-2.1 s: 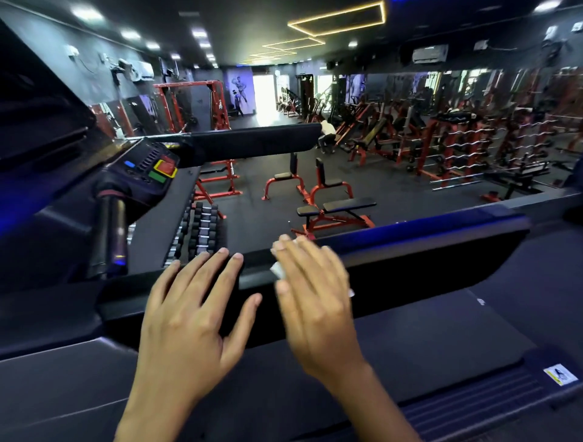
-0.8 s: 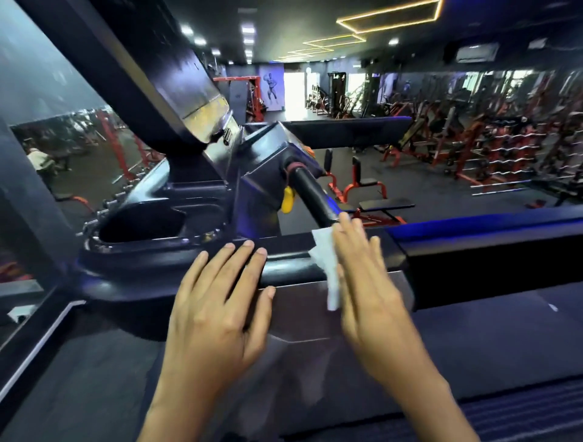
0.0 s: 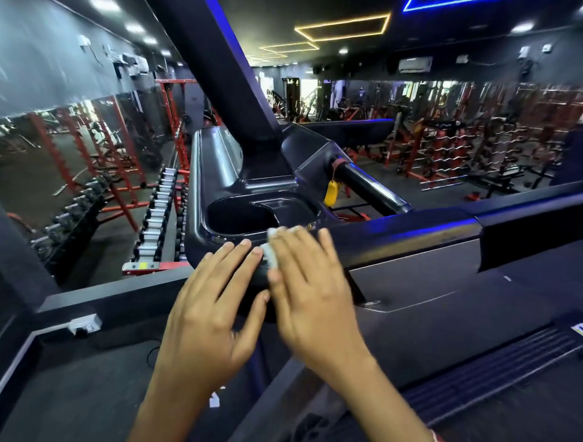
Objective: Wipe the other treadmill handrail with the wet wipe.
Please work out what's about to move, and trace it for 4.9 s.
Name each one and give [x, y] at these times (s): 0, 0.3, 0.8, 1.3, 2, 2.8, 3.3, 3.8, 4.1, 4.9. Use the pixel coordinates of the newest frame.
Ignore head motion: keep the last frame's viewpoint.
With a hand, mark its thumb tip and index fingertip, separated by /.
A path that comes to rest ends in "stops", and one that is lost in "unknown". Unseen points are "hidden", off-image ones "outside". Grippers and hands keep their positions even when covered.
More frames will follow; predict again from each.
white wet wipe: [271, 252] [375, 234] [407, 232] [434, 249] [503, 228] [549, 230] outside outside outside outside
left hand: [260, 288]/[253, 246] [267, 288]/[256, 247] [318, 275]/[307, 242] [407, 256]/[403, 228] [448, 247]/[439, 219] [520, 231]/[503, 202] [576, 212]/[569, 189] outside outside outside
right hand: [278, 260]/[277, 231] [372, 247]/[370, 217] [410, 247]/[416, 214] [415, 279]/[440, 245] [491, 244]/[516, 212] [540, 244]/[564, 216] outside outside outside outside

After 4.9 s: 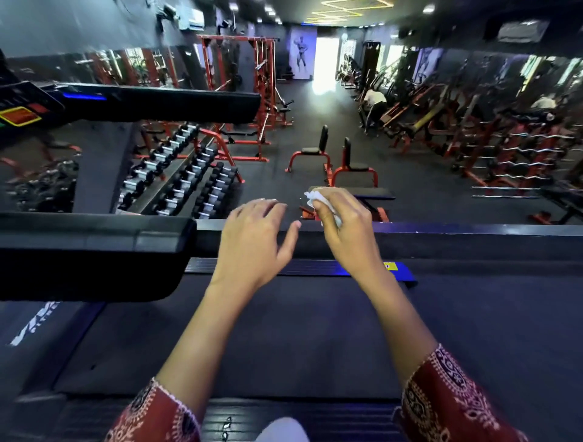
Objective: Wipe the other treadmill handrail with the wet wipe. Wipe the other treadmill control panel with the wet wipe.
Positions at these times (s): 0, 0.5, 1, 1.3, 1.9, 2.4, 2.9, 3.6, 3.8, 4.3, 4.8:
white wet wipe: [320, 201] [324, 186] [260, 113] [212, 88] [98, 97] [117, 151] [129, 227] outside outside outside outside
left hand: [295, 220]/[279, 215] [300, 194]/[288, 185] [244, 120]/[233, 117] [201, 103]/[189, 103] [131, 113]/[124, 135] [211, 186]/[202, 203] [192, 209]/[178, 250] [57, 214]/[32, 255] [7, 211]/outside outside outside
right hand: [320, 200]/[314, 193] [324, 186]/[318, 184] [256, 109]/[252, 110] [210, 84]/[205, 89] [94, 89]/[84, 103] [123, 133]/[114, 171] [127, 209]/[94, 242] outside outside outside outside

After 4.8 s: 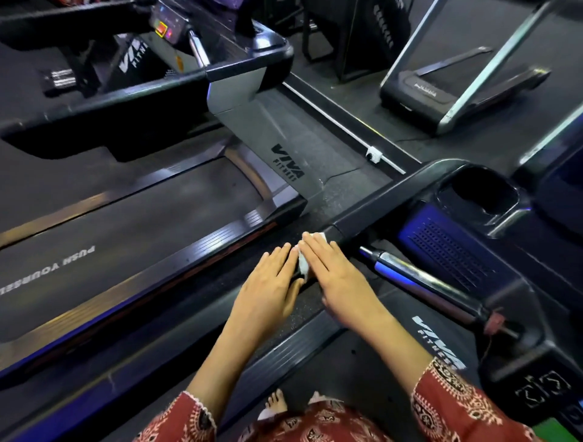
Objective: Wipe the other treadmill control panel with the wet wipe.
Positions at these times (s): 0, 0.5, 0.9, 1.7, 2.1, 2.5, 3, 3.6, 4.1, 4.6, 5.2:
white wet wipe: [305, 260] [354, 230] [402, 199] [378, 206] [349, 218] [331, 231] [306, 258] [324, 267] [323, 260] [326, 259] [267, 309]
left hand: [299, 279]/[291, 255] [348, 244]/[340, 224] [394, 216]/[383, 197] [360, 238]/[353, 218] [305, 274]/[299, 248] [263, 304]/[277, 268] [277, 305]/[270, 272] [278, 300]/[272, 290] [282, 303]/[276, 294] [279, 308]/[274, 299] [227, 342]/[207, 344]
right hand: [332, 274]/[312, 238] [363, 238]/[351, 213] [405, 231]/[406, 195] [375, 213]/[383, 186] [343, 224]/[352, 209] [321, 240]/[326, 222] [304, 283]/[306, 251] [314, 277]/[326, 253] [318, 274]/[333, 246] [308, 276]/[322, 249] [274, 314]/[275, 300]

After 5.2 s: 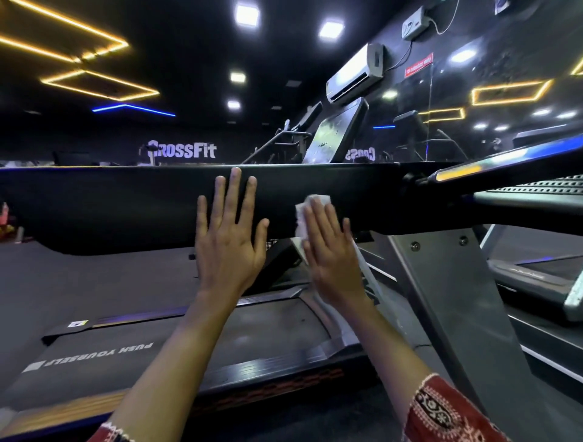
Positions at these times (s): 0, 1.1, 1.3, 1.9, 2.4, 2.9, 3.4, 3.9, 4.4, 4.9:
white wet wipe: [307, 216] [292, 177] [201, 186] [177, 207] [176, 174] [135, 206] [82, 197] [64, 232] [211, 206] [253, 211]
left hand: [257, 215]/[242, 174] [196, 227]/[182, 185] [177, 230]/[159, 188] [120, 237]/[89, 196] [90, 236]/[54, 195] [71, 236]/[23, 194] outside/[4, 198] outside/[41, 231] [127, 247]/[104, 207] [202, 235]/[190, 193]
right hand: [314, 234]/[318, 201] [285, 195]/[300, 164] [205, 220]/[202, 182] [190, 234]/[178, 196] [185, 195]/[189, 160] [151, 238]/[132, 196] [91, 222]/[73, 178] [106, 253]/[60, 231] [211, 240]/[192, 198] [270, 240]/[260, 199]

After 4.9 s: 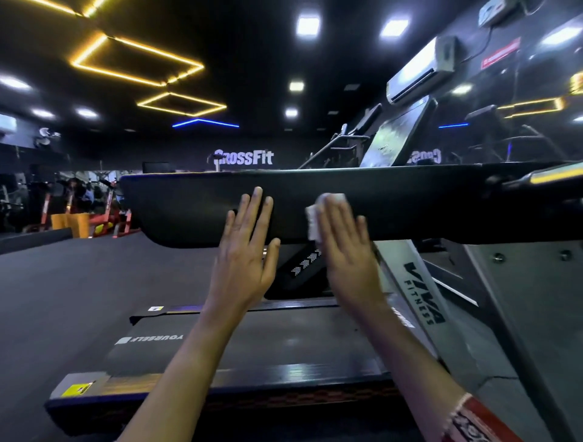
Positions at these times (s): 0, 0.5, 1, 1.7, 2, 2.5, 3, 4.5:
white wet wipe: [319, 214] [472, 217] [451, 215] [442, 169] [537, 189] [522, 180] outside outside
left hand: [273, 235]/[263, 196] [358, 226]/[353, 189] [404, 212]/[399, 174] [435, 192]/[427, 163] [460, 199]/[445, 172] [446, 217]/[450, 180] outside/[561, 187] [530, 177]/[540, 186]
right hand: [335, 243]/[327, 202] [450, 235]/[475, 204] [446, 236]/[461, 202] [459, 189]/[458, 163] [557, 221]/[569, 176] [571, 178]/[581, 198] outside outside

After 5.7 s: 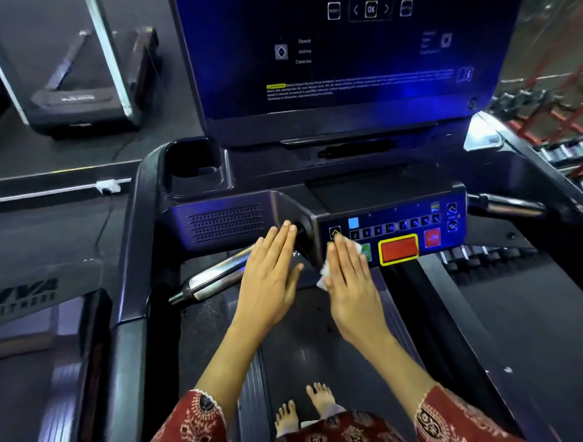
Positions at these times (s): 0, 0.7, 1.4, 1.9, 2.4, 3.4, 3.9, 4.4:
white wet wipe: [332, 269] [393, 226] [408, 211] [436, 202] [400, 247] [385, 265] [353, 256] [340, 257]
left hand: [296, 261]/[288, 225] [334, 259]/[321, 219] [392, 236]/[378, 200] [396, 235]/[377, 203] [383, 243]/[373, 211] [346, 267]/[342, 231] [321, 262]/[301, 226] [315, 269]/[297, 232]
right hand: [324, 268]/[330, 234] [387, 230]/[412, 204] [414, 215]/[419, 184] [439, 205]/[447, 176] [410, 247]/[409, 218] [397, 275]/[403, 240] [353, 267]/[353, 233] [355, 274]/[341, 241]

